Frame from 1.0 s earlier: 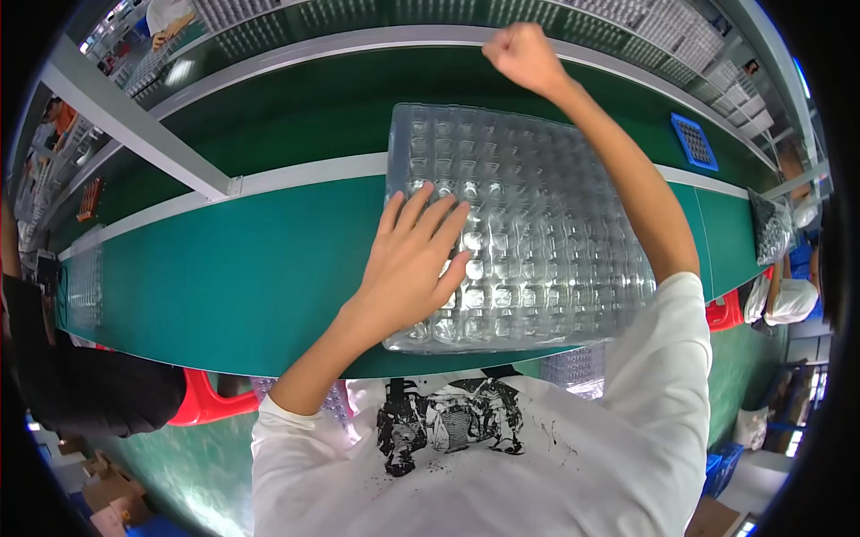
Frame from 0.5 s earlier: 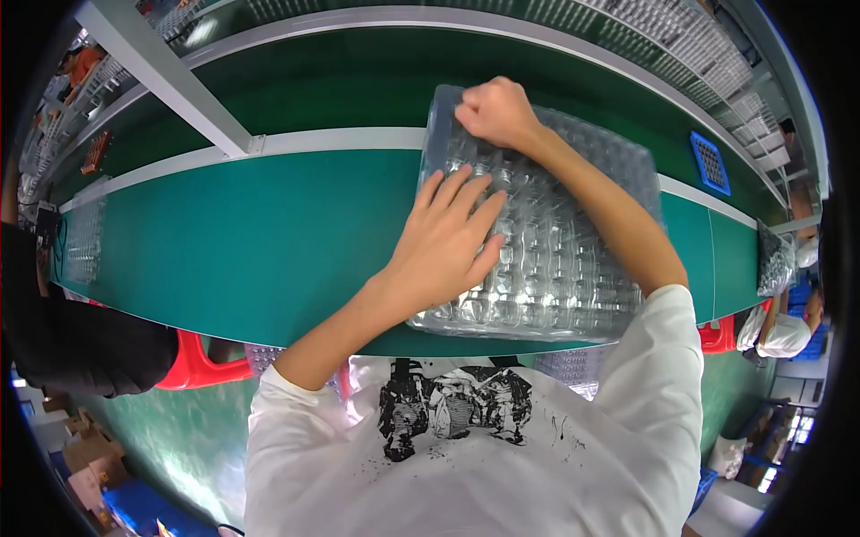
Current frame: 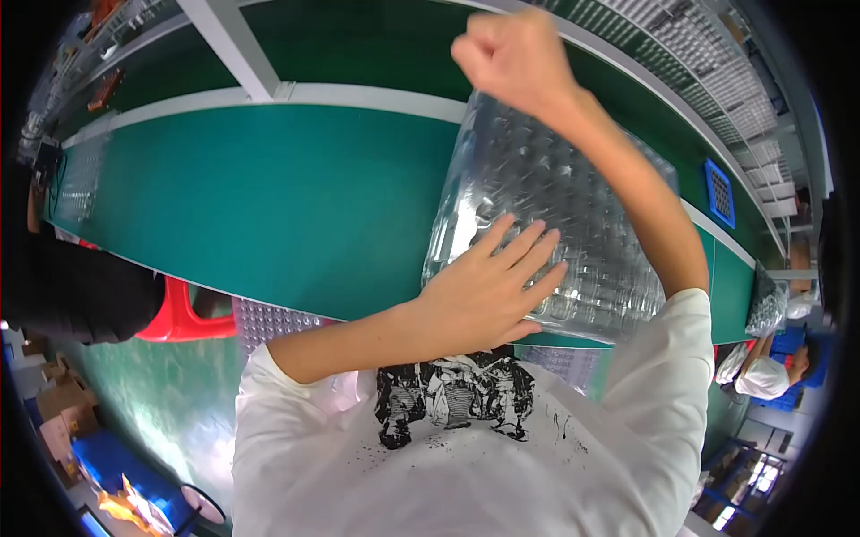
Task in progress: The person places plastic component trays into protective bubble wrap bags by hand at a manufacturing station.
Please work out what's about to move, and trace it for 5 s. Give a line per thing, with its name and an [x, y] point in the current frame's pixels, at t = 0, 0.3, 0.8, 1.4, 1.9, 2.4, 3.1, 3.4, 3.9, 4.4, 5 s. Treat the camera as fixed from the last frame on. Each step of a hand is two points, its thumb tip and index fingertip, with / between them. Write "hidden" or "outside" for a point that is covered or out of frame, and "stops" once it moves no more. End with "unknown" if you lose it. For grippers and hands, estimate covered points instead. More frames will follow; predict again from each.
stack of clear plastic trays: [558, 215] [558, 215] [558, 215] [558, 215] [558, 215] [558, 215] [558, 215] [565, 215] [579, 199] [593, 206] [711, 263]
left hand: [534, 325]/[562, 269] [541, 323]/[563, 261] [497, 107]/[530, 111] [562, 188]/[564, 142] [565, 188]/[567, 145] [554, 191]/[565, 149] [550, 191]/[561, 150] [557, 193]/[566, 155] [352, 298]/[363, 274] [256, 333]/[236, 334] [302, 321]/[297, 328]
right hand: [469, 43]/[497, 60] [414, 87]/[446, 97] [421, 278]/[447, 279] [746, 279]/[741, 257] [700, 307]/[691, 322] [691, 257]/[694, 286] [671, 131]/[673, 154] [651, 139]/[657, 150] [681, 168]/[684, 150] [682, 174]/[689, 157] [754, 278]/[758, 272]

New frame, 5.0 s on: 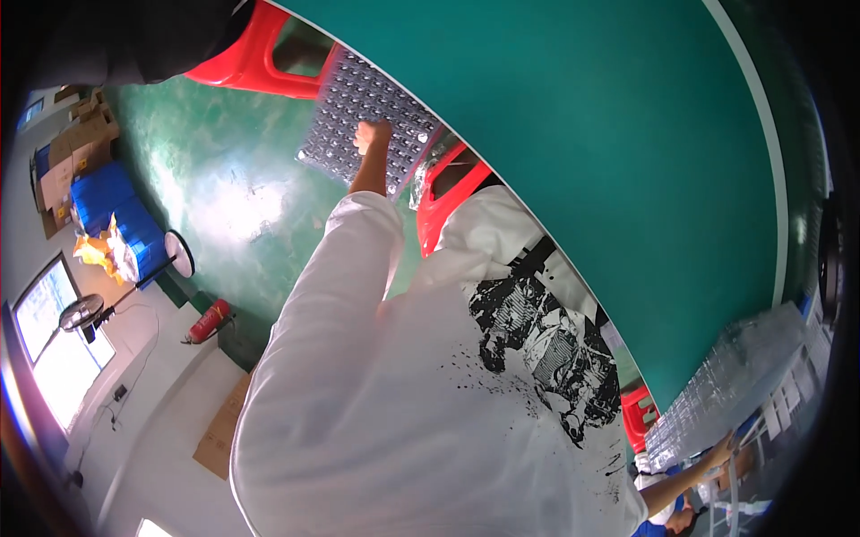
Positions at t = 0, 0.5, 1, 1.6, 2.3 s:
stack of clear plastic trays: [732, 383] [730, 369] [730, 367] [715, 362] [729, 388]
left hand: [378, 122]/[365, 127] [545, 152]/[534, 145] [606, 182]/[595, 175] [615, 201]/[601, 195] [612, 201]/[597, 199]
right hand: [736, 426]/[739, 425] [722, 382]/[746, 382] [713, 418]/[710, 402] [675, 438]/[671, 439] [734, 376]/[748, 388]

